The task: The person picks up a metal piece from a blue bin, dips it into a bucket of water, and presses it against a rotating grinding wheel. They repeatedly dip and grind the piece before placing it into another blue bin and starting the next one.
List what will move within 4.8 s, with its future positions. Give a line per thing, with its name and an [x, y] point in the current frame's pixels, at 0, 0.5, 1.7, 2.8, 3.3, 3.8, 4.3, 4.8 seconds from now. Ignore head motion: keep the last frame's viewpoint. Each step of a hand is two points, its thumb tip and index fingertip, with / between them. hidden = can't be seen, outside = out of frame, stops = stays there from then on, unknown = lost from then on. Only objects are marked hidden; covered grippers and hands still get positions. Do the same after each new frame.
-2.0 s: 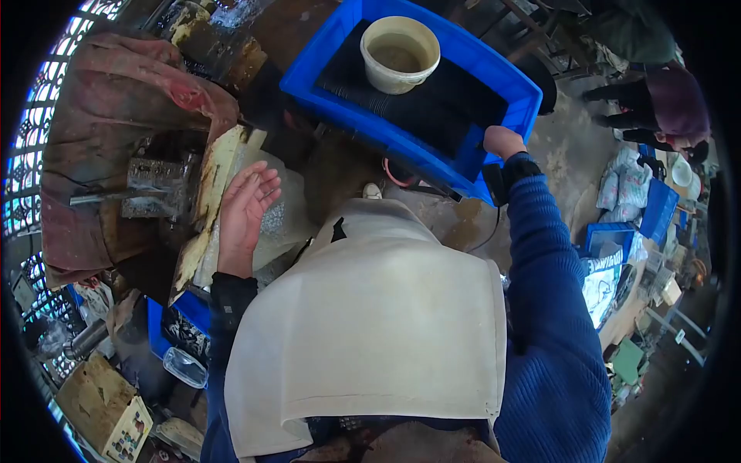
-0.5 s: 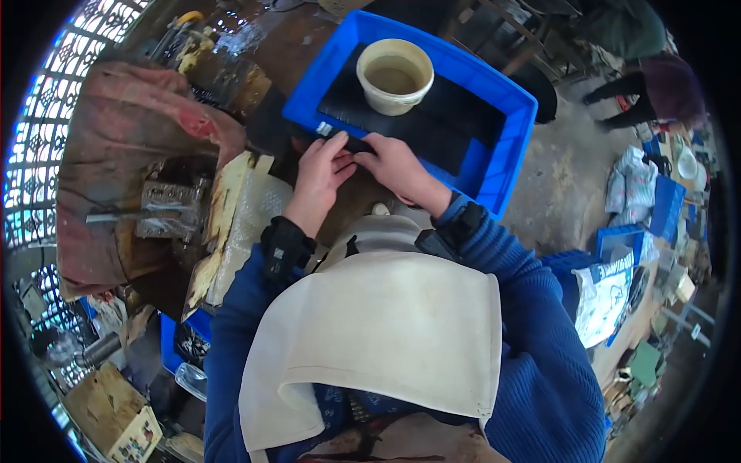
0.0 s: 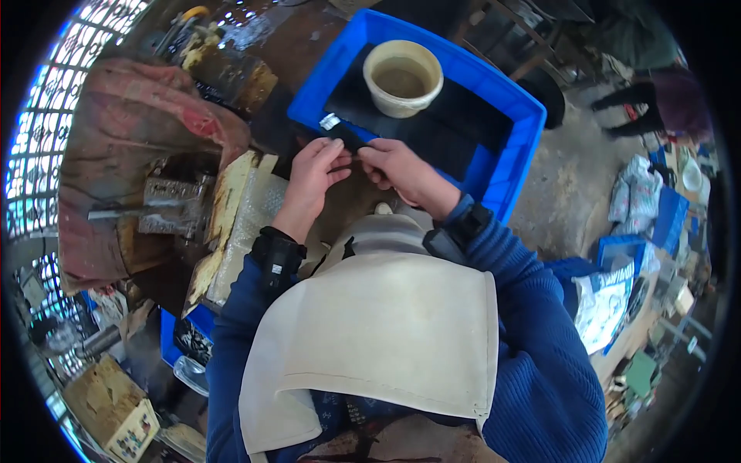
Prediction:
small stack of dark metal blades: [347, 135] [400, 77] [483, 157] [464, 130] [483, 157] hidden hidden hidden
curved black metal blade with bright tip: hidden hidden hidden [351, 113] [297, 162] [294, 166] [294, 171] [289, 177]
left hand: [335, 142]/[337, 143] [257, 204]/[261, 196] [266, 199]/[270, 191] [345, 114]/[347, 114] [291, 162]/[294, 162] [285, 166]/[288, 166] [285, 171]/[287, 171] [279, 178]/[282, 178]
right hand: [357, 155]/[361, 166] [415, 73]/[415, 75] [484, 162]/[482, 164] [456, 140]/[451, 148] [480, 163]/[475, 167] [469, 167]/[472, 171] [462, 186]/[474, 176] [463, 189]/[471, 183]

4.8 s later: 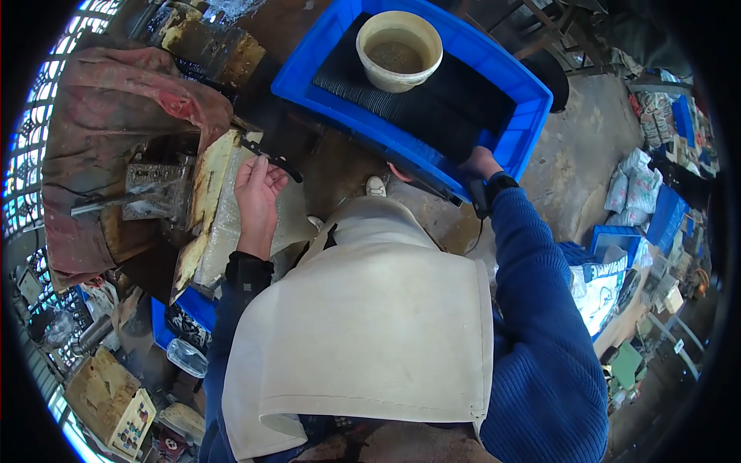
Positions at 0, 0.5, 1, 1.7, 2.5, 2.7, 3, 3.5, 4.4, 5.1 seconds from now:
curved black metal blade with bright tip: [272, 159] [264, 170] [251, 187] [258, 181] [240, 204] [232, 190] [191, 201] [81, 206] [73, 184] hidden
left hand: [262, 159]/[264, 160] [251, 173]/[255, 173] [241, 192]/[243, 191] [247, 185]/[251, 185] [234, 204]/[238, 202] [222, 197]/[227, 195] [186, 212]/[188, 204] [149, 272]/[144, 267] [168, 262]/[166, 254] [170, 247]/[170, 244]
right hand: [460, 169]/[468, 162] [459, 161]/[465, 159] [468, 135]/[471, 149] [469, 137]/[471, 146] [472, 137]/[473, 138] [469, 107]/[471, 110] [227, 185]/[225, 169] [96, 217]/[96, 217] [75, 191]/[81, 173] [72, 200]/[77, 180]

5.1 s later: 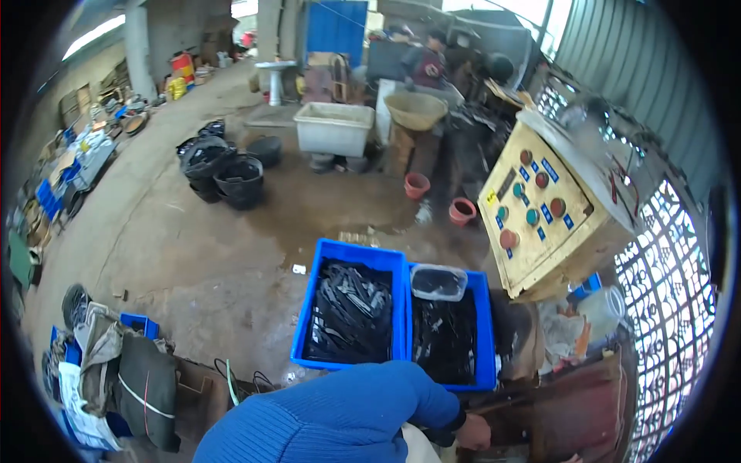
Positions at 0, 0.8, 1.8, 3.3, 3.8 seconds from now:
metal clamp fixture with lever handle: [509, 460] [517, 452] outside stops
left hand: [476, 446]/[477, 446] [469, 459]/[472, 458] [482, 441]/[484, 441] [468, 452]/[474, 451] [436, 358]/[434, 356]
right hand: [579, 454]/outside [579, 446]/[577, 453] outside outside outside

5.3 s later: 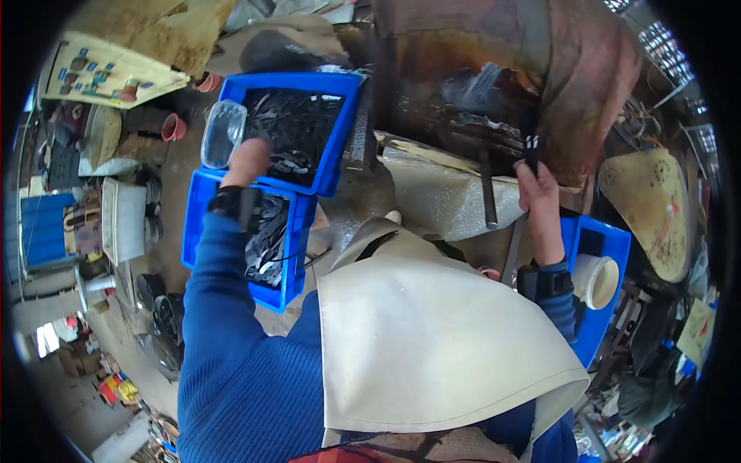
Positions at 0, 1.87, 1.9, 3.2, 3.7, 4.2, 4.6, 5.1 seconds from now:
curved black metal blade with bright tip: [531, 156] [554, 32] [556, 27] [556, 74] [546, 116] [533, 125] stops
dark metal blade blank: hidden hidden hidden hidden [235, 173] [252, 119] [286, 137] [409, 98]
left hand: [273, 155]/[273, 153] [257, 149]/[259, 139] [254, 158]/[255, 150] [257, 210]/[256, 203] [243, 167]/[241, 166] [253, 131]/[255, 127] [275, 140]/[275, 138] [387, 118]/[396, 90]
right hand: [523, 168]/[519, 168] [535, 41]/[536, 34] [536, 35]/[537, 29] [546, 86]/[549, 75] [537, 124]/[537, 125] [526, 132]/[528, 131] [524, 134]/[527, 133] [527, 140]/[524, 132]

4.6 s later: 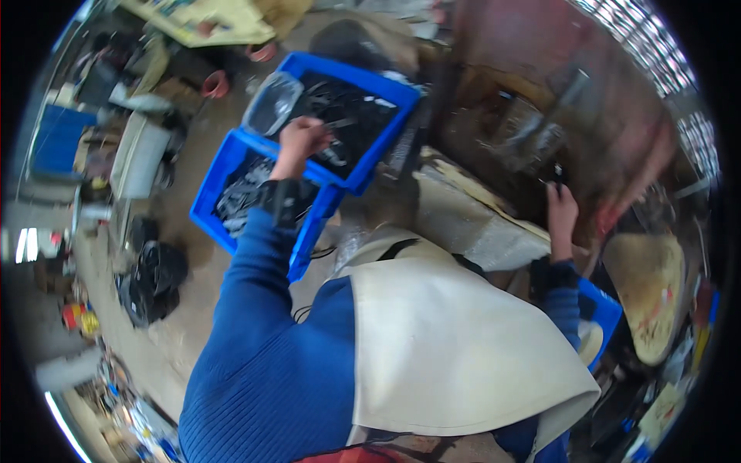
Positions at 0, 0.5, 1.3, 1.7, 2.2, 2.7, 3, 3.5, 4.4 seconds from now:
dark metal blade blank: [332, 125] [464, 124] [481, 134] [483, 125] stops
left hand: [321, 125]/[321, 123] [439, 136]/[454, 113] [469, 144]/[477, 144] [467, 142]/[474, 140] stops

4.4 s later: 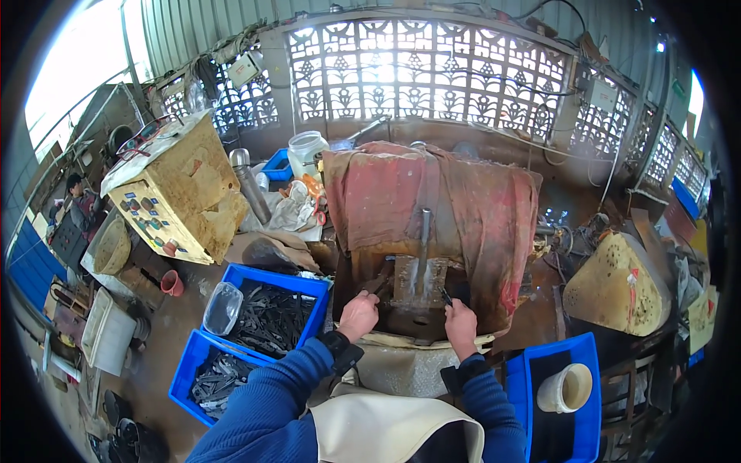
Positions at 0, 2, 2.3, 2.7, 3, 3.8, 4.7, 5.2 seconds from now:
curved black metal blade with bright tip: [447, 299] [447, 298] [447, 298] [447, 298] [449, 296] [420, 202] [416, 200] [429, 221]

